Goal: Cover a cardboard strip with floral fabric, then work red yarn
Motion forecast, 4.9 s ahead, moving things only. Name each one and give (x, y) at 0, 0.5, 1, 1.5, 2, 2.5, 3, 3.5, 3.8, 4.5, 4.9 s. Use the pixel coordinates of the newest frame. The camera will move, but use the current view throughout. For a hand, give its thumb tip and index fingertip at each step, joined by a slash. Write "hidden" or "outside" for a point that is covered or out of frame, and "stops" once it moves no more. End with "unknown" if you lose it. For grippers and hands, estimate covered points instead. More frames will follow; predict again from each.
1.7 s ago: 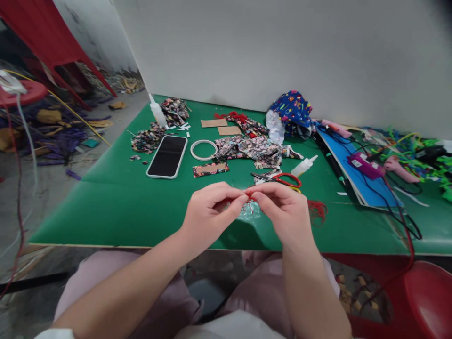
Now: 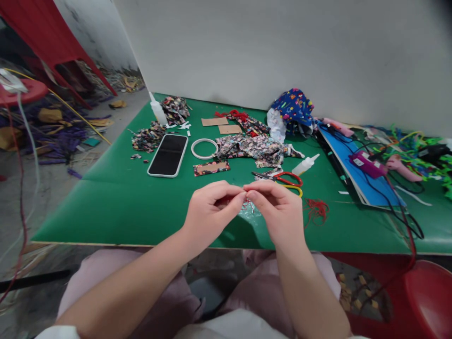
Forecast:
left hand: (243, 195)/(246, 200) (241, 192)/(246, 195) (240, 192)/(244, 196) (241, 193)/(243, 198) (242, 191)/(243, 197) (243, 192)/(244, 198) (239, 190)/(243, 193) (237, 188)/(240, 193) (240, 192)/(244, 197) stops
right hand: (248, 194)/(247, 190) (255, 188)/(253, 187) (253, 191)/(250, 190) (251, 192)/(247, 191) (251, 193)/(249, 192) (252, 193)/(250, 192) (253, 190)/(248, 183) (253, 187)/(251, 179) (243, 194)/(243, 185) (246, 193)/(249, 191) (243, 194)/(248, 183)

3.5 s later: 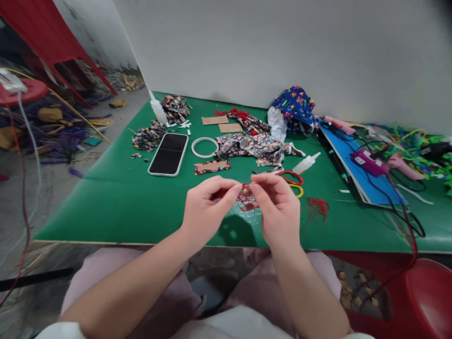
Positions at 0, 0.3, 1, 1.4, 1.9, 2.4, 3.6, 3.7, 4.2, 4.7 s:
left hand: (238, 187)/(241, 192) (240, 191)/(244, 195) (240, 190)/(243, 196) (240, 190)/(243, 196) (242, 193)/(246, 197) (242, 193)/(246, 200) (240, 194)/(244, 199) (241, 194)/(245, 199) (243, 195)/(246, 201) (249, 192)/(250, 200)
right hand: (254, 186)/(252, 178) (244, 193)/(243, 184) (246, 191)/(250, 189) (243, 193)/(248, 181) (244, 194)/(248, 187) (246, 193)/(250, 193) (243, 197)/(247, 191) (241, 197)/(248, 191) (244, 195)/(250, 196) (251, 189)/(257, 190)

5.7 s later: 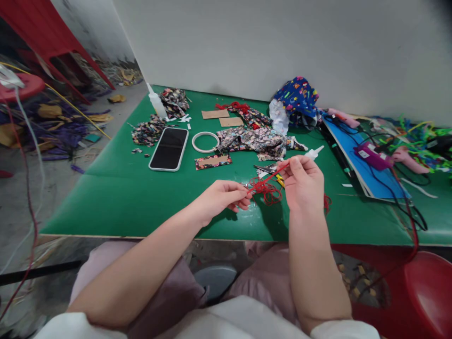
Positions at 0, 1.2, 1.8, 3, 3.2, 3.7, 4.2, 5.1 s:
left hand: (252, 192)/(251, 199) (252, 188)/(255, 188) (251, 190)/(255, 189) (251, 193)/(258, 181) (250, 189)/(256, 179) (250, 187)/(253, 183) (251, 188)/(253, 186) (249, 193)/(250, 195)
right hand: (291, 158)/(293, 160) (264, 167)/(267, 168) (273, 164)/(277, 164) (293, 165)/(296, 166) (291, 166)/(294, 168) (289, 166)/(292, 168) (288, 167)/(290, 172) (276, 167)/(278, 170)

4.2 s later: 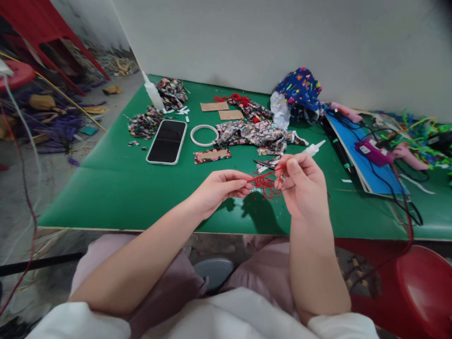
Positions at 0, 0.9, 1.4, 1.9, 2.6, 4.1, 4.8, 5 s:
tangled red yarn: (266, 183) (262, 184) (256, 184) (263, 183) (263, 178) (269, 181) (252, 182) (254, 181)
left hand: (250, 182)/(252, 180) (248, 187)/(249, 189) (183, 179)/(177, 178) (239, 189)/(230, 186) (246, 167)/(244, 158) (245, 168)/(245, 156) (253, 169)/(250, 162) (255, 174)/(252, 159)
right hand: (288, 160)/(290, 166) (276, 161)/(278, 165) (299, 157)/(302, 163) (301, 160)/(306, 164) (273, 170)/(277, 174) (303, 170)/(312, 171) (263, 180)/(265, 181) (262, 179)/(264, 181)

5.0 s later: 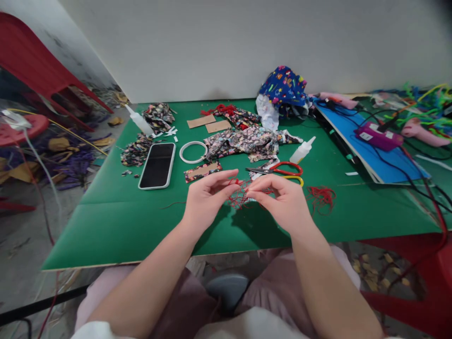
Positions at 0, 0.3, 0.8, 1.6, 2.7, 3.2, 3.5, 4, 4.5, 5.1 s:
tangled red yarn: (240, 196) (240, 196) (240, 196) (242, 194) (243, 198) (243, 200) (244, 198) (253, 193) (245, 192) (236, 199)
left hand: (241, 188)/(237, 172) (243, 189)/(241, 179) (243, 191)/(241, 179) (238, 192)/(244, 191) (237, 196)/(247, 193) (239, 197)/(250, 197) (240, 193)/(244, 186) (227, 180)/(231, 173) (232, 190)/(234, 173) (232, 182)/(230, 180)
right hand: (247, 193)/(251, 195) (248, 191)/(247, 193) (246, 190)/(244, 192) (245, 189)/(248, 187) (245, 192)/(248, 191) (246, 191)/(249, 192) (249, 187)/(249, 190) (296, 167)/(295, 169) (250, 189)/(254, 190) (237, 193)/(241, 193)

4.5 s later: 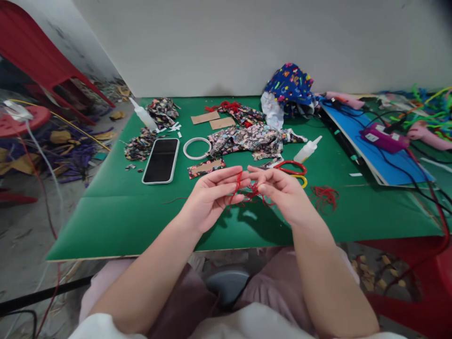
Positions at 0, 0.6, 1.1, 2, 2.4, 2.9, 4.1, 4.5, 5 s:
tangled red yarn: (251, 189) (242, 196) (252, 191) (246, 199) (242, 196) (239, 201) (244, 195) (253, 190) (249, 194)
left hand: (238, 186)/(240, 169) (238, 179)/(236, 176) (224, 173)/(233, 177) (242, 190)/(242, 192) (232, 177)/(229, 178) (234, 177)/(231, 182) (243, 187)/(240, 192) (241, 184)/(240, 188) (226, 171)/(229, 167)
right hand: (256, 186)/(260, 188) (243, 190)/(246, 190) (258, 181)/(261, 183) (250, 195)/(253, 196) (248, 198)/(250, 201) (232, 193)/(235, 195) (246, 181)/(249, 181) (266, 171)/(269, 171) (251, 182)/(253, 182)

